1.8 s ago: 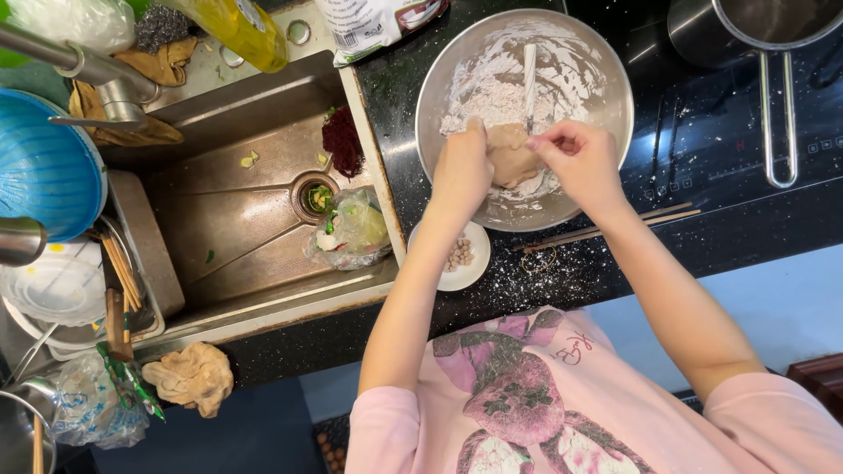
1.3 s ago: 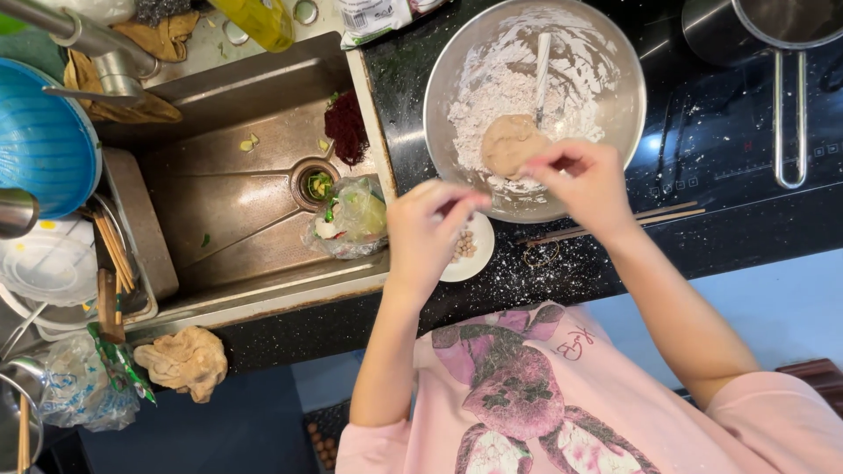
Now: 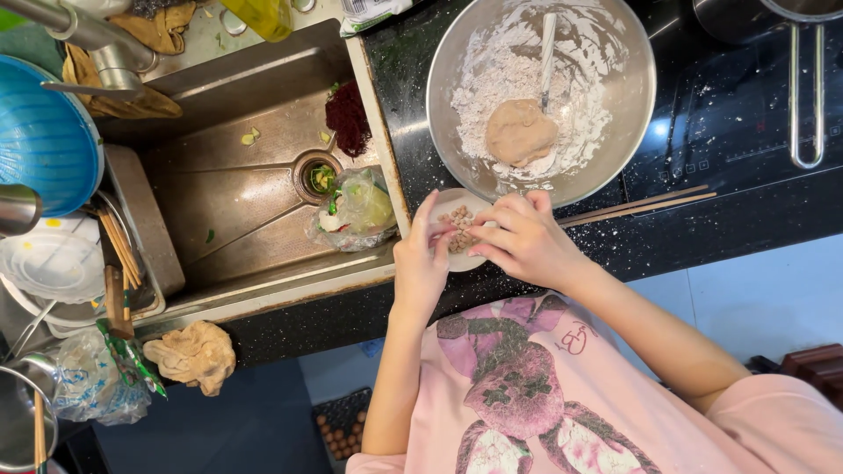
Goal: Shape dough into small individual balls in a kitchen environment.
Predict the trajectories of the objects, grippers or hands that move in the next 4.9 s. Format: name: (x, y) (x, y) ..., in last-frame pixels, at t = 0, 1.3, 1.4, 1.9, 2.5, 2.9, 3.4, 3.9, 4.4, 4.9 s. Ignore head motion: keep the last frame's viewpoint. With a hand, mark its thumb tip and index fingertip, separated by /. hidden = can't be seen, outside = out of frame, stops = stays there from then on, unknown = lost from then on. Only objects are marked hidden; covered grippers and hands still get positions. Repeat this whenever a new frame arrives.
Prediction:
large tan dough lump: (520, 133) (534, 132) (534, 132) (528, 134) (528, 134) (528, 134) (528, 134) (545, 126) (543, 129) (531, 131)
left hand: (449, 234)/(431, 189) (519, 117)/(519, 117) (519, 114)/(518, 114) (465, 190)/(467, 187) (444, 244)/(439, 238) (446, 244)/(440, 240) (459, 239)/(454, 219) (536, 133)/(542, 113) (528, 116)/(532, 123) (526, 124)/(523, 100)
right hand: (475, 253)/(472, 233) (555, 125)/(547, 114) (556, 127)/(549, 113) (543, 171)/(542, 165) (494, 227)/(485, 216) (485, 240)/(475, 226) (494, 239)/(491, 224) (552, 118)/(547, 105) (560, 99)/(555, 95) (564, 125)/(568, 106)

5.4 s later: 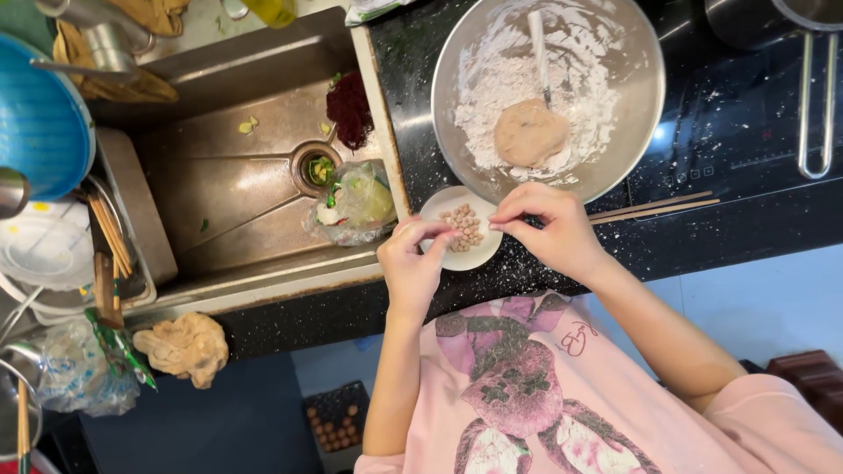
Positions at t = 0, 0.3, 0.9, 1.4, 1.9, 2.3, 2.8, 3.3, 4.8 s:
left hand: (448, 229)/(445, 222) (440, 229)/(443, 232) (451, 229)/(448, 228) (449, 223)/(450, 217) (467, 229)/(474, 221) (464, 236)/(472, 219) (468, 236)/(471, 221) (489, 263)/(483, 252) (519, 164)/(522, 151)
right hand: (500, 226)/(499, 218) (484, 237)/(488, 228) (476, 248)/(487, 237) (487, 236)/(485, 217) (540, 190)/(537, 181) (537, 193)/(537, 182) (542, 193)/(540, 182) (506, 265)/(506, 245) (532, 134)/(534, 124)

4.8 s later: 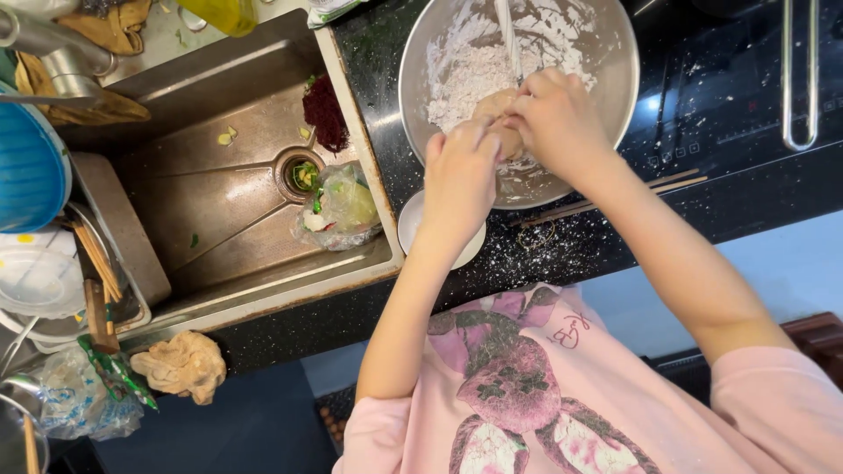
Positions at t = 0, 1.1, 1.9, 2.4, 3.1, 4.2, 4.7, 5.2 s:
left hand: (495, 156)/(497, 144) (489, 200)/(478, 181) (479, 216)/(478, 206) (491, 230)/(485, 210) (468, 227)/(470, 222) (417, 239)/(423, 233) (428, 235)/(421, 230) (438, 239)/(430, 209)
right hand: (509, 124)/(511, 114) (504, 204)/(498, 186) (500, 222)/(496, 199) (510, 218)/(498, 213) (474, 243)/(475, 222) (474, 219)/(471, 212) (458, 241)/(462, 226) (491, 201)/(493, 186)

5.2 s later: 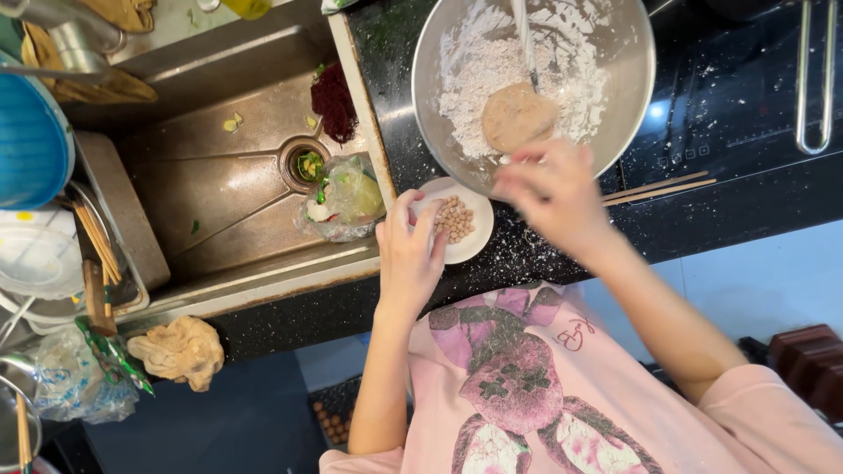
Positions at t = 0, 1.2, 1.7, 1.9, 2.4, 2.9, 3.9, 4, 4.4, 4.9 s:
left hand: (445, 232)/(438, 202) (507, 88)/(527, 56) (464, 209)/(471, 210) (441, 224)/(445, 196) (441, 256)/(428, 242) (439, 242)/(436, 237) (426, 228)/(436, 224) (433, 228)/(437, 229) (454, 231)/(447, 226) (486, 164)/(484, 139)
right hand: (500, 195)/(503, 180) (542, 81)/(537, 76) (510, 200)/(507, 194) (500, 213)/(485, 210) (458, 242)/(467, 229) (452, 260)/(440, 218) (477, 230)/(473, 222) (472, 240)/(479, 229) (473, 237)/(480, 227) (533, 136)/(538, 109)

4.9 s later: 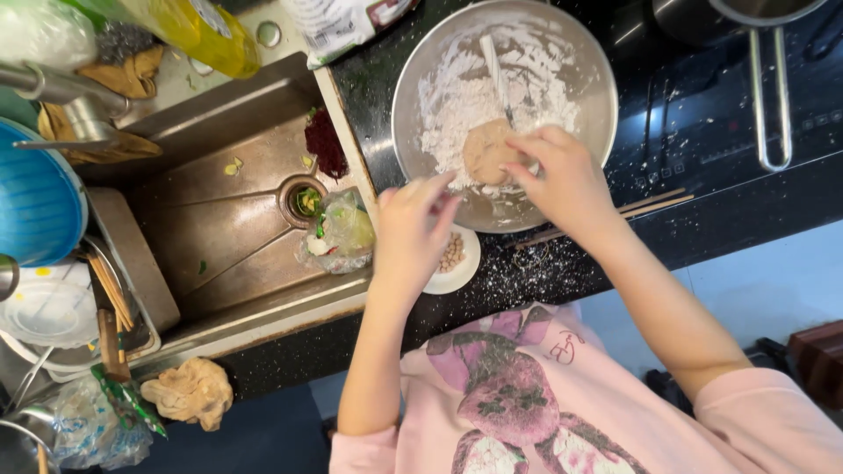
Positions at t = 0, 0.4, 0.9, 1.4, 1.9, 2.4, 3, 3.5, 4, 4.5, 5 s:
left hand: (458, 202)/(454, 179) (486, 147)/(484, 147) (477, 128)/(477, 128) (444, 200)/(452, 194) (394, 260)/(403, 249) (408, 264)/(414, 260) (427, 266)/(427, 257) (460, 209)/(456, 193) (479, 149)/(478, 140) (475, 129)/(472, 125) (420, 261)/(424, 263)
right hand: (502, 171)/(505, 146) (501, 151)/(503, 143) (507, 130)/(513, 129) (512, 185)/(503, 170) (481, 241)/(472, 230) (454, 261)/(457, 251) (460, 268)/(456, 251) (486, 156)/(487, 139) (504, 127)/(506, 127) (513, 137)/(510, 129) (497, 228)/(491, 235)

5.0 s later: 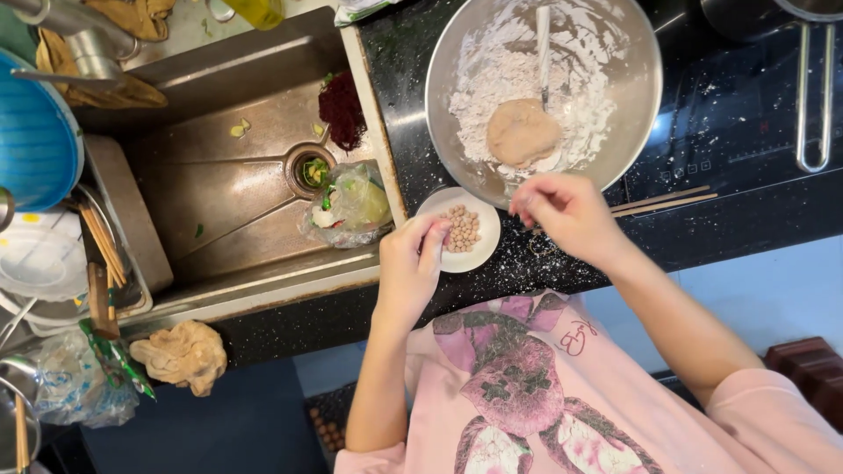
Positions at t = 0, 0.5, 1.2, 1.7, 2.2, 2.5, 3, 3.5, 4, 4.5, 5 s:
left hand: (443, 224)/(447, 227) (428, 237)/(437, 235) (428, 238)/(436, 230) (445, 241)/(436, 235) (458, 241)/(451, 216) (508, 177)/(507, 157) (521, 118)/(520, 117) (506, 134)/(506, 83) (432, 235)/(435, 236) (439, 241)/(438, 232) (447, 241)/(442, 237)
right hand: (521, 200)/(514, 207) (500, 225)/(490, 225) (481, 241)/(476, 232) (469, 254)/(479, 239) (486, 245)/(481, 227) (545, 129)/(554, 104) (547, 113)/(550, 116) (562, 139)/(564, 125) (510, 220)/(510, 214) (483, 235)/(486, 224) (478, 247)/(483, 236)

